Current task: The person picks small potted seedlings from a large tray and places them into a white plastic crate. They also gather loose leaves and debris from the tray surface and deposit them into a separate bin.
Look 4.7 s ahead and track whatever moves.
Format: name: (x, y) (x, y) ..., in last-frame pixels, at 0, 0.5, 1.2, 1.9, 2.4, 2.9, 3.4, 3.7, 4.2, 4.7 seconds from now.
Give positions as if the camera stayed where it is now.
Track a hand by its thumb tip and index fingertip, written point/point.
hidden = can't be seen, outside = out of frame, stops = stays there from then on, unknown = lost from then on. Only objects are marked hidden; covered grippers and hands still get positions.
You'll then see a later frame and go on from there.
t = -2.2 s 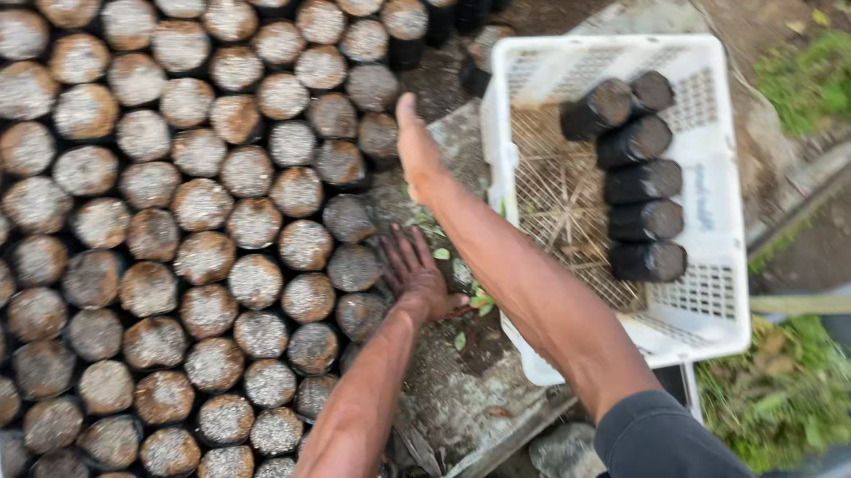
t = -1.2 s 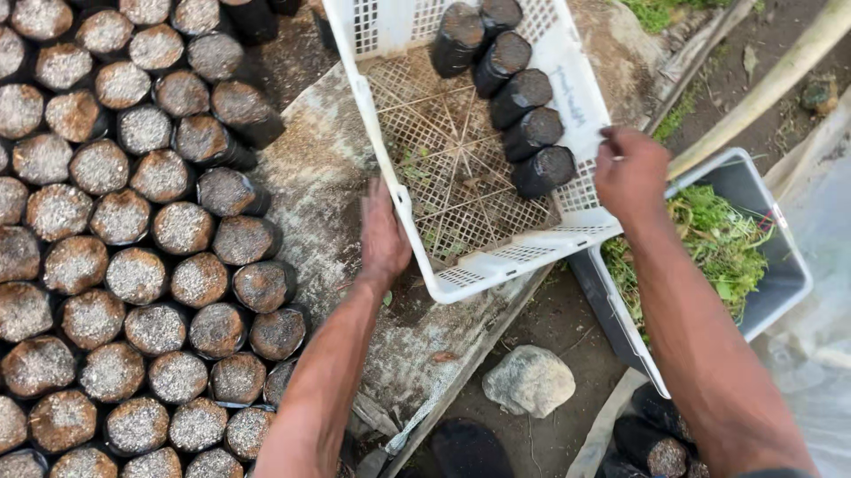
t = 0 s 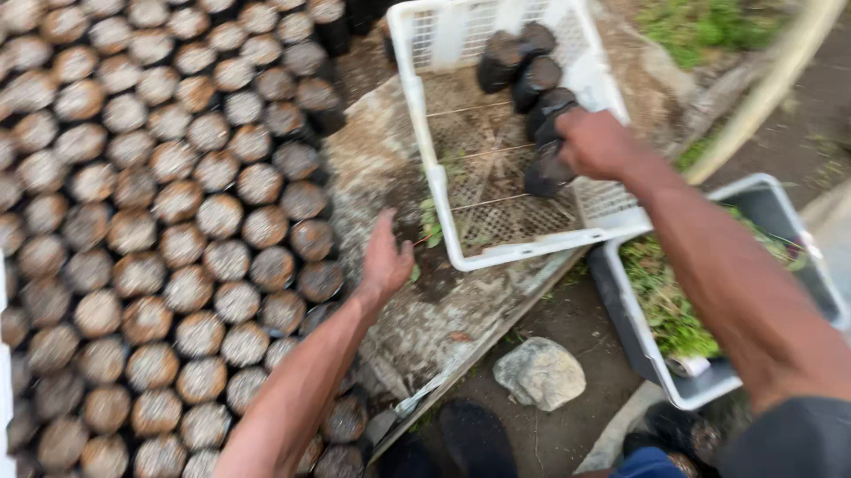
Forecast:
black soil-filled seedling bag: (547, 173) (383, 178) (336, 171) stops
black soil-filled seedling bag: (549, 117) (366, 128) (324, 130) stops
black soil-filled seedling bag: (536, 82) (536, 82) (536, 82) (536, 82) (536, 82) (536, 82) (547, 116) (547, 117) (537, 124) (445, 169)
black soil-filled seedling bag: (538, 81) (538, 81) (538, 81) (538, 81) (538, 81) (538, 81) (538, 81) (536, 84) (531, 84) (435, 117)
left hand: (407, 242)/(392, 207) (390, 251)/(370, 220) (380, 209)/(367, 179) (388, 206)/(366, 179) (389, 204)/(362, 178) (404, 182)/(379, 152) (458, 182)/(442, 133) (458, 183)/(445, 136) (459, 176)/(441, 136) (417, 265)/(395, 240)
right hand: (565, 149)/(566, 136) (398, 138)/(399, 128) (347, 142)/(352, 138) (336, 115)/(339, 123) (344, 113)/(347, 119) (388, 115)/(380, 131) (570, 88)/(560, 80) (562, 94)/(558, 83) (551, 97)/(552, 93) (473, 135)/(480, 122)

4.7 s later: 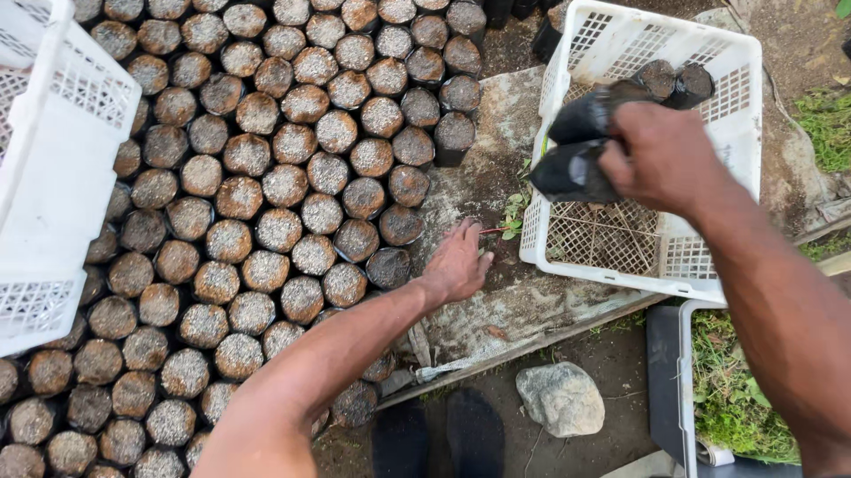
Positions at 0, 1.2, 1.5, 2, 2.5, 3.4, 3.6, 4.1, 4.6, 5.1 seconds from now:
black soil-filled seedling bag: (574, 173) (443, 211) stops
black soil-filled seedling bag: (588, 119) (447, 169) stops
black soil-filled seedling bag: (652, 81) (652, 81) (652, 81) (652, 81) (652, 81) (644, 105) (626, 122) (509, 261) (436, 283) (445, 272)
black soil-filled seedling bag: (690, 85) (690, 85) (690, 85) (690, 85) (690, 85) (696, 94) (679, 95) (528, 212) (437, 247) (428, 250)
left hand: (490, 253)/(476, 222) (473, 253)/(461, 228) (494, 245)/(482, 219) (549, 193)/(549, 128) (547, 200)/(557, 137) (548, 206)/(564, 133) (562, 191)/(563, 133) (444, 235)/(440, 244) (455, 350)/(439, 314) (467, 325)/(453, 320)
right hand: (612, 151)/(624, 142) (452, 188)/(458, 180) (477, 173)/(480, 160) (664, 114)/(659, 124) (673, 95)/(689, 95) (671, 98)/(682, 103) (661, 109)/(676, 110) (540, 240)/(555, 235) (439, 269)/(448, 264) (481, 227)/(465, 228)

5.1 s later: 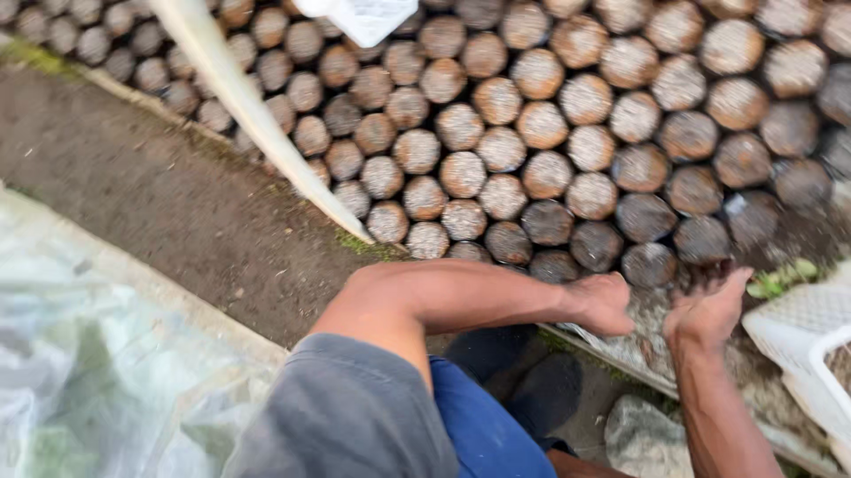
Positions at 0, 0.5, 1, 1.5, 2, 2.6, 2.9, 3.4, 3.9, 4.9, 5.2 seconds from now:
black soil-filled seedling bag: hidden (305, 179) (305, 179) (307, 182) (295, 199) (288, 223) (261, 231) (497, 328) (596, 304) (597, 295) (597, 295)
left hand: (623, 323)/(607, 306) (672, 300)/(648, 273) (363, 262)/(369, 267) (326, 189)/(330, 200) (298, 213)/(300, 218) (238, 233)/(237, 237) (233, 240)/(236, 252) (456, 307)/(446, 306) (582, 285)/(579, 269) (663, 268)/(723, 230) (787, 191)/(828, 123)
right hand: (745, 262)/(719, 247) (713, 257)/(684, 237) (749, 274)/(702, 282) (761, 279)/(730, 282) (721, 322)/(703, 309) (581, 351)/(575, 342) (588, 342)/(581, 327) (542, 371)/(559, 323) (575, 320)/(593, 297) (775, 258)/(758, 274) outside

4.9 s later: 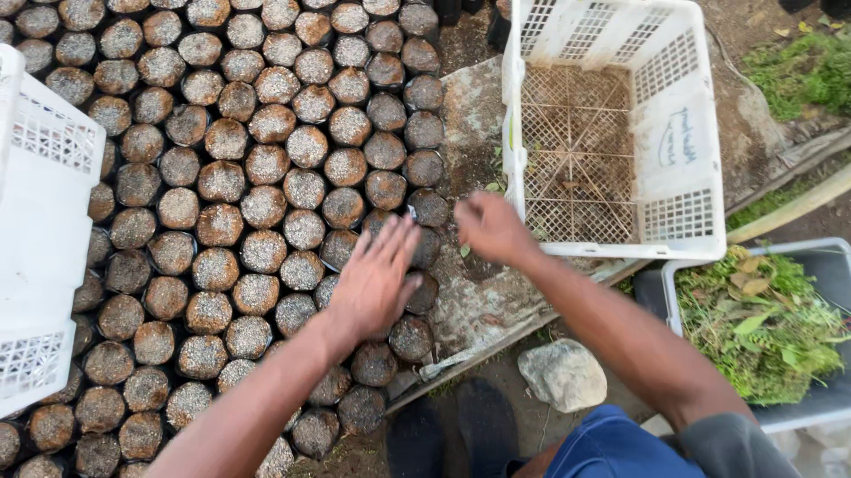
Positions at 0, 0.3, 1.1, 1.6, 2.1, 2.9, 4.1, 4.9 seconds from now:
white plastic crate with handwriting: (608, 133) (608, 133) (608, 133) (608, 133) (608, 133) (608, 133) (608, 133) (435, 125)
black soil-filled seedling bag: (500, 27) (496, 19) (381, 165) (294, 276) outside outside hidden hidden
left hand: (417, 282)/(413, 229) (420, 174)/(392, 129) (423, 175)/(395, 130) (327, 334)/(227, 308) outside outside (229, 378)/(209, 358) (377, 298)/(358, 265)
right hand: (457, 210)/(465, 223) (476, 16)/(480, 42) unknown

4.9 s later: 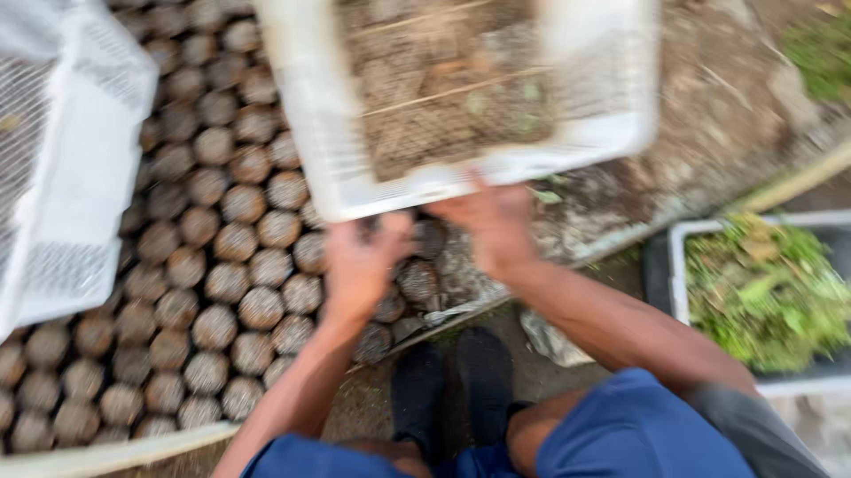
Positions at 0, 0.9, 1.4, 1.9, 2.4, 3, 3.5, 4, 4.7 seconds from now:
white plastic crate with handwriting: (459, 80) (278, 81) (265, 118) (220, 134) (258, 153) stops
bunch of loose green leaves with a red stem: (509, 161) (509, 161) (509, 161) (509, 161) (509, 161) (484, 187) (573, 174) (589, 197) (582, 214)
left hand: (393, 220)/(377, 194) (245, 251)/(245, 227) (129, 264)/(126, 234) (89, 226)/(81, 223) (485, 279)/(482, 244) (478, 303)/(489, 275) (468, 264)/(491, 249) (486, 260)/(496, 229) (458, 228)/(465, 201)
right hand: (473, 173)/(462, 179) (528, 131)/(512, 137) (516, 145)/(518, 133) (457, 136)/(458, 111) (529, 111)/(560, 78) (457, 238)/(457, 200) (560, 155)/(578, 131) (507, 178)/(514, 164) (541, 212)/(572, 188)

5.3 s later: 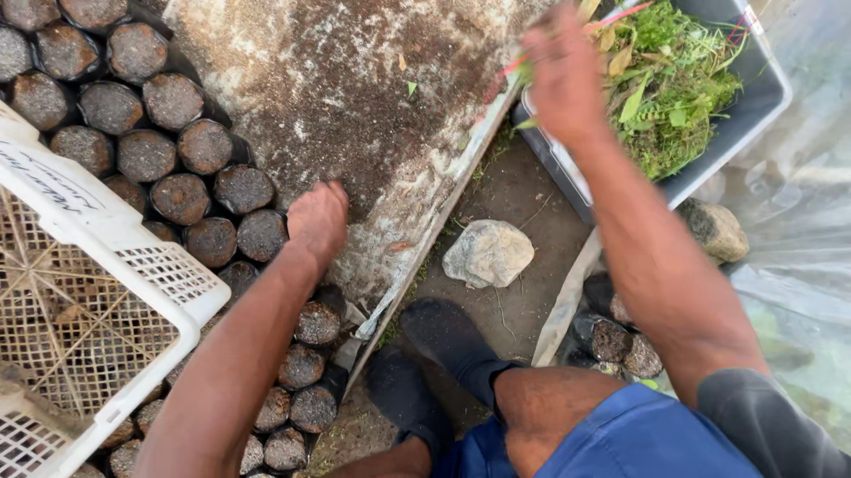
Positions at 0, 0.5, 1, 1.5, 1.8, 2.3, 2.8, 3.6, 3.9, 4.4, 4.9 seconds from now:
bunch of loose green leaves with a red stem: (548, 53) (641, 105) stops
left hand: (327, 214)/(326, 193) (357, 222)/(371, 204) (341, 215)/(338, 201) (349, 215)/(360, 207) (379, 199)/(388, 180) (411, 209)/(412, 184) (406, 205)/(404, 199) (589, 146)/(631, 119) (554, 193)/(549, 183) (485, 281)/(480, 213) (470, 277)/(452, 228)
right hand: (529, 29)/(533, 20) (675, 60)/(689, 37) (396, 237)/(391, 237) (475, 116)/(451, 116) (461, 123)/(448, 128) (401, 91)/(394, 65) (351, 53)/(351, 53) unknown

